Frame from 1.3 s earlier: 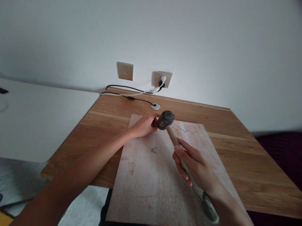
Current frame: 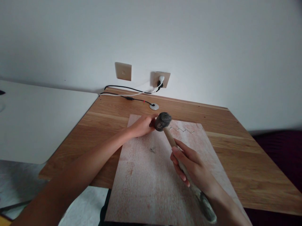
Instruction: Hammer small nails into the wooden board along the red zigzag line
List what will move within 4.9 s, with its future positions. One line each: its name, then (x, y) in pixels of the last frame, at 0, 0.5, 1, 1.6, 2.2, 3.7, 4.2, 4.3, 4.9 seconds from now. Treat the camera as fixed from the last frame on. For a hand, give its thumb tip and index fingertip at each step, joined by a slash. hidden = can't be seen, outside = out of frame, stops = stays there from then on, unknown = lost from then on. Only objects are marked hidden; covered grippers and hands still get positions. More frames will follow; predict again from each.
rubber mallet with wooden handle: (173, 143) (187, 157) (186, 161) (185, 161) (185, 161) (185, 161) (173, 142) (170, 142) (170, 141)
small metal nail: hidden hidden hidden (153, 147) (153, 124) (153, 126) stops
left hand: (154, 127)/(163, 121) (155, 125)/(158, 120) (151, 144)/(155, 149) (151, 143)/(149, 147) (151, 125)/(155, 126) (152, 126)/(154, 127) (150, 126)/(155, 118) stops
right hand: (169, 145)/(174, 155) (185, 164)/(180, 159) (184, 169)/(179, 160) (184, 170)/(180, 158) (183, 169)/(180, 158) (183, 169)/(180, 158) (170, 147)/(165, 143) (166, 146)/(162, 143) (164, 146)/(167, 149)

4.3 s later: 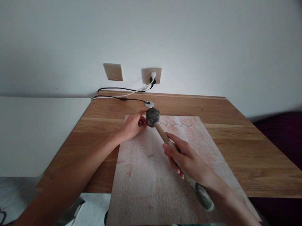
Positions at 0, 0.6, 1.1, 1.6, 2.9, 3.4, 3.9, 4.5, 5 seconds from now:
rubber mallet with wooden handle: (166, 139) (165, 139) (165, 138) (165, 140) (180, 158) stops
small metal nail: (150, 156) (150, 156) (150, 156) (150, 156) hidden hidden (141, 122) (141, 123) (142, 124)
left hand: (145, 126)/(150, 115) (146, 126)/(150, 117) (145, 126)/(150, 117) (145, 125)/(150, 115) (150, 162)/(152, 164) (147, 157)/(145, 162) (140, 123)/(142, 123) (140, 124)/(142, 124) (141, 126)/(142, 126)
right hand: (162, 144)/(159, 141) (160, 144)/(164, 147) (159, 145)/(162, 146) (159, 146)/(161, 146) (179, 168)/(178, 157) stops

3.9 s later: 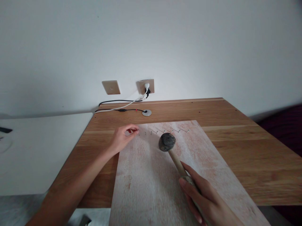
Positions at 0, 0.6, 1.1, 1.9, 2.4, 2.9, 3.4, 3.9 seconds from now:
rubber mallet with wooden handle: (178, 165) (179, 166) (179, 165) (151, 150) (151, 150) (151, 149) (152, 149) (181, 166)
left hand: (137, 132)/(139, 132) (138, 134)/(140, 134) (139, 135)/(140, 135) (136, 137)/(139, 129) (135, 137)/(139, 126) stops
right hand: (177, 177)/(176, 165) (177, 177)/(178, 165) (176, 177)/(178, 166) (144, 156)/(145, 151) (144, 155)/(145, 153) (144, 155)/(146, 155) (145, 155)/(144, 151) (179, 172)/(174, 174)

